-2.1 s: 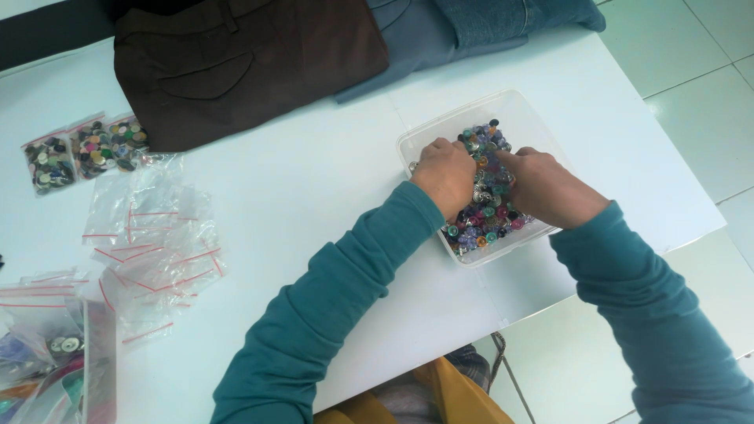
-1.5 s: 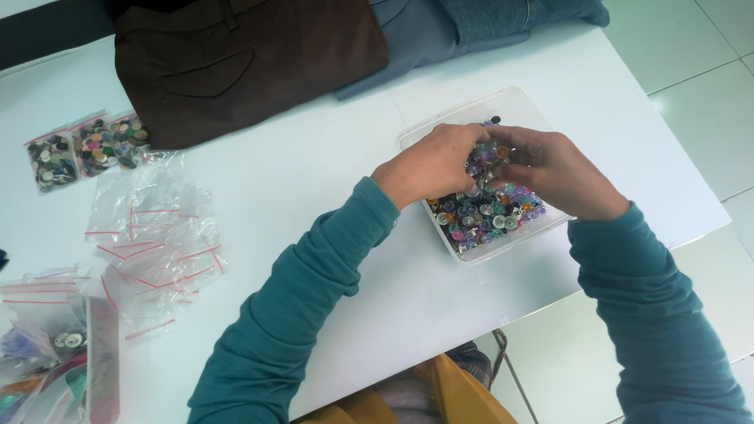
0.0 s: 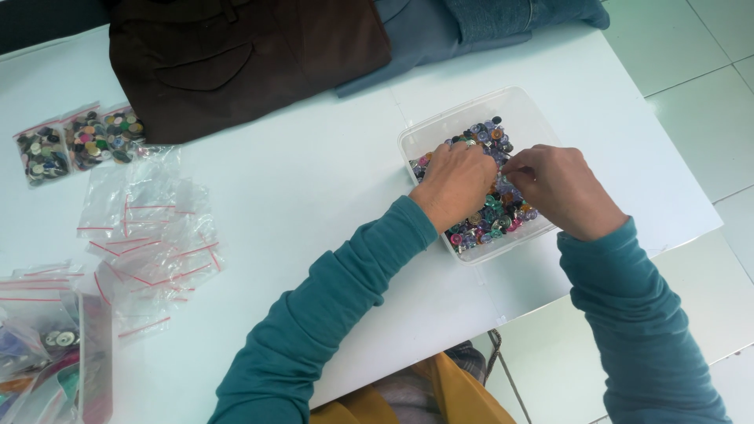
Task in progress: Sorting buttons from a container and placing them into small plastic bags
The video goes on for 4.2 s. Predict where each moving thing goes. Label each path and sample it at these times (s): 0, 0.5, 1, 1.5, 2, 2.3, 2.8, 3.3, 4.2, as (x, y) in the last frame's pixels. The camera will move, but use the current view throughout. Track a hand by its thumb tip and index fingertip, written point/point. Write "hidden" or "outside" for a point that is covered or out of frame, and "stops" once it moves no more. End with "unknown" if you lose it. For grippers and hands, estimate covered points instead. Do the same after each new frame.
teal translucent button: hidden (513, 177) (438, 177) (322, 211) stops
teal translucent button: hidden hidden hidden hidden hidden hidden hidden (393, 201) (312, 237)
teal translucent button: hidden hidden hidden hidden hidden hidden hidden (449, 193) (327, 224)
left hand: (480, 183)/(472, 184) (479, 187)/(487, 197) (405, 166)/(394, 171) (296, 212)/(293, 218) (352, 187)/(353, 180) (475, 185)/(478, 198) (493, 189)/(489, 194) (401, 214)/(383, 198) (315, 242)/(304, 233)
right hand: (514, 175)/(509, 168) (531, 180)/(515, 179) (444, 178)/(437, 170) (329, 206)/(324, 200) (389, 201)/(379, 188) (512, 210)/(505, 207) (493, 216)/(501, 200) (446, 203)/(452, 189) (328, 231)/(333, 220)

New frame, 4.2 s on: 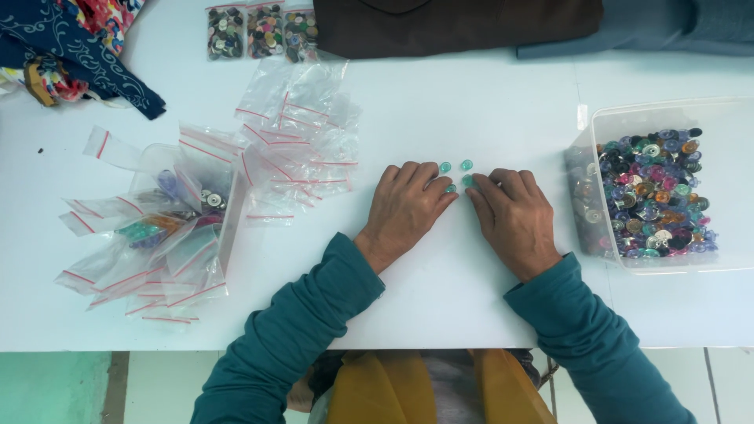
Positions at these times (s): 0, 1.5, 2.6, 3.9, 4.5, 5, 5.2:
teal translucent button: hidden hidden hidden hidden hidden (561, 160) (524, 164)
left hand: (456, 193)/(446, 182) (639, 212)/(649, 217) (442, 212)/(439, 199) (599, 178)/(600, 183) (622, 168)/(626, 166) (562, 170)/(578, 162) (524, 173)/(539, 162)
right hand: (471, 187)/(478, 179) (685, 212)/(659, 196) (473, 206)/(473, 195) (658, 168)/(652, 149) (656, 177)/(648, 153) (632, 182)/(622, 165) (632, 183)/(621, 168)

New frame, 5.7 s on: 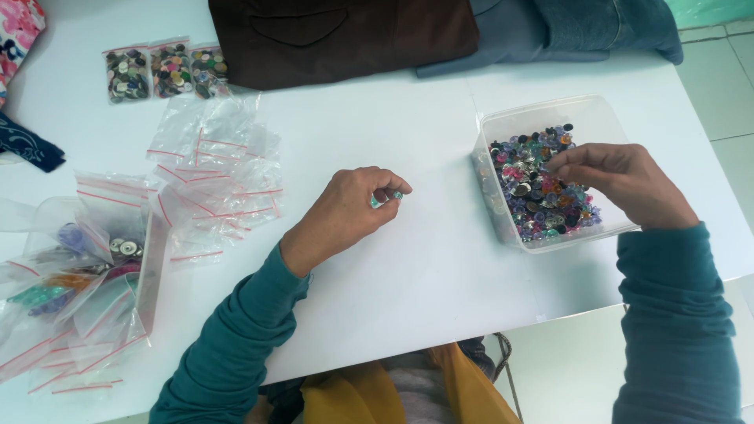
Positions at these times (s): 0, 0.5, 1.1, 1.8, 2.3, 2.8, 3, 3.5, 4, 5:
teal translucent button: (397, 194) (367, 237) stops
teal translucent button: hidden hidden hidden hidden hidden hidden (446, 198) (377, 264) stops
teal translucent button: hidden hidden hidden hidden hidden (584, 166) (527, 210) (404, 259) stops
left hand: (391, 201)/(407, 197) (367, 244)/(371, 232) (381, 239)/(378, 219) (539, 159)/(545, 167) (522, 155)/(532, 170) (513, 149)/(515, 161) (444, 205)/(436, 196) (364, 265)/(359, 270) (268, 225)/(262, 210) (307, 226)/(291, 191)
right hand: (562, 170)/(546, 169) (423, 249)/(409, 243) (422, 254)/(410, 242) (584, 204)/(584, 190) (581, 199)/(585, 196) (586, 172)/(596, 161) (528, 212)/(537, 202) (399, 264)/(398, 256) (339, 226)/(331, 216) (335, 199)/(327, 185)

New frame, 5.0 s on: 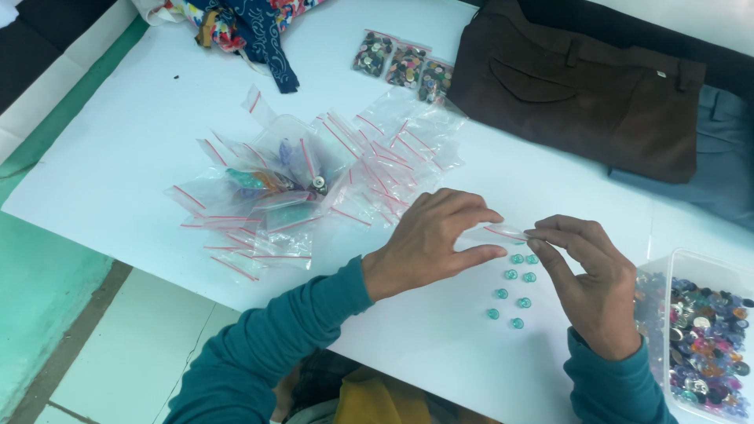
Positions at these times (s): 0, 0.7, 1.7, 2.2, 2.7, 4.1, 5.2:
teal translucent button: (516, 259) (516, 259) (516, 259) (516, 259) (516, 259) (516, 259) (544, 244)
small clear zip bag with red seal: (495, 236) (521, 227) (512, 239) (508, 227) (512, 229) stops
left hand: (502, 255)/(500, 218) (519, 229)/(502, 233) (520, 263)/(533, 224) (522, 252)/(527, 214) (519, 251)/(526, 212) (524, 252)/(532, 213) (524, 258)/(534, 217)
right hand: (535, 246)/(534, 231) (525, 253)/(529, 240) (519, 257)/(520, 256) (567, 237)/(564, 231) (519, 242)/(523, 236) (545, 256)/(549, 243) (538, 247)/(545, 228)

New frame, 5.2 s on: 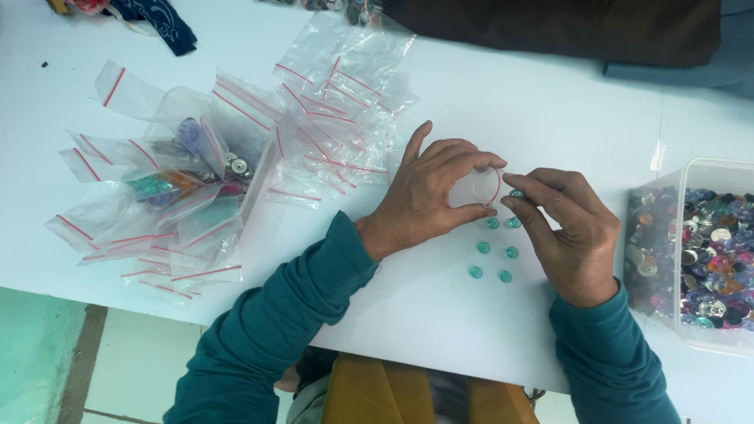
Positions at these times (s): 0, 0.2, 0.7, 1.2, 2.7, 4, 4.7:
teal translucent button: (516, 194) (499, 192) hidden hidden hidden hidden hidden
teal translucent button: (483, 247) (483, 247) (483, 247) (483, 247) (483, 247) (523, 216) hidden
small clear zip bag with red seal: (477, 187) (478, 190) (477, 187) (481, 188) (479, 187) (487, 205) (485, 201)
left hand: (495, 214)/(500, 163) (498, 215)/(503, 166) (494, 214)/(499, 166) (497, 214)/(500, 167) (493, 213)/(499, 164) (504, 233)/(511, 183) (496, 228)/(505, 181)
right hand: (508, 200)/(513, 178) (505, 201)/(509, 180) (510, 225)/(513, 202) (492, 230)/(489, 216) (493, 263)/(481, 238) (513, 229)/(517, 200) (492, 286)/(493, 252)

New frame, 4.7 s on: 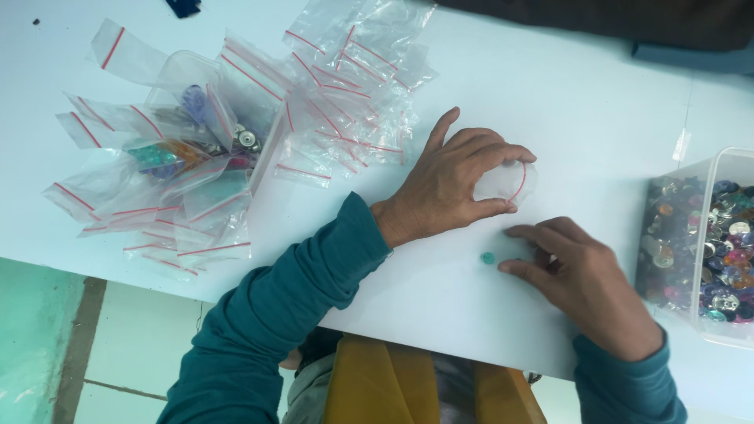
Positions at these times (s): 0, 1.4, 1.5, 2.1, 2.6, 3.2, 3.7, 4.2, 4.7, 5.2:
small clear zip bag with red seal: (504, 183) (497, 181) (498, 181) (506, 179) (523, 158) (548, 166) (556, 170) (544, 157) (544, 151) (551, 156)
left hand: (513, 211)/(527, 162) (513, 212)/(522, 162) (514, 212)/(525, 163) (526, 225)/(530, 154) (503, 197)/(515, 142) (506, 193)/(522, 145) (514, 190)/(517, 173) (512, 185)/(502, 180) (511, 176)/(502, 180) (516, 181)/(512, 178)
right hand: (505, 270)/(508, 236) (528, 208)/(528, 178) (531, 202)/(533, 174) (517, 197)/(521, 185) (557, 178)/(611, 115) (532, 186)/(533, 172) (531, 184)/(530, 176) (517, 190)/(520, 177) (522, 190)/(519, 177) (535, 191)/(535, 182)

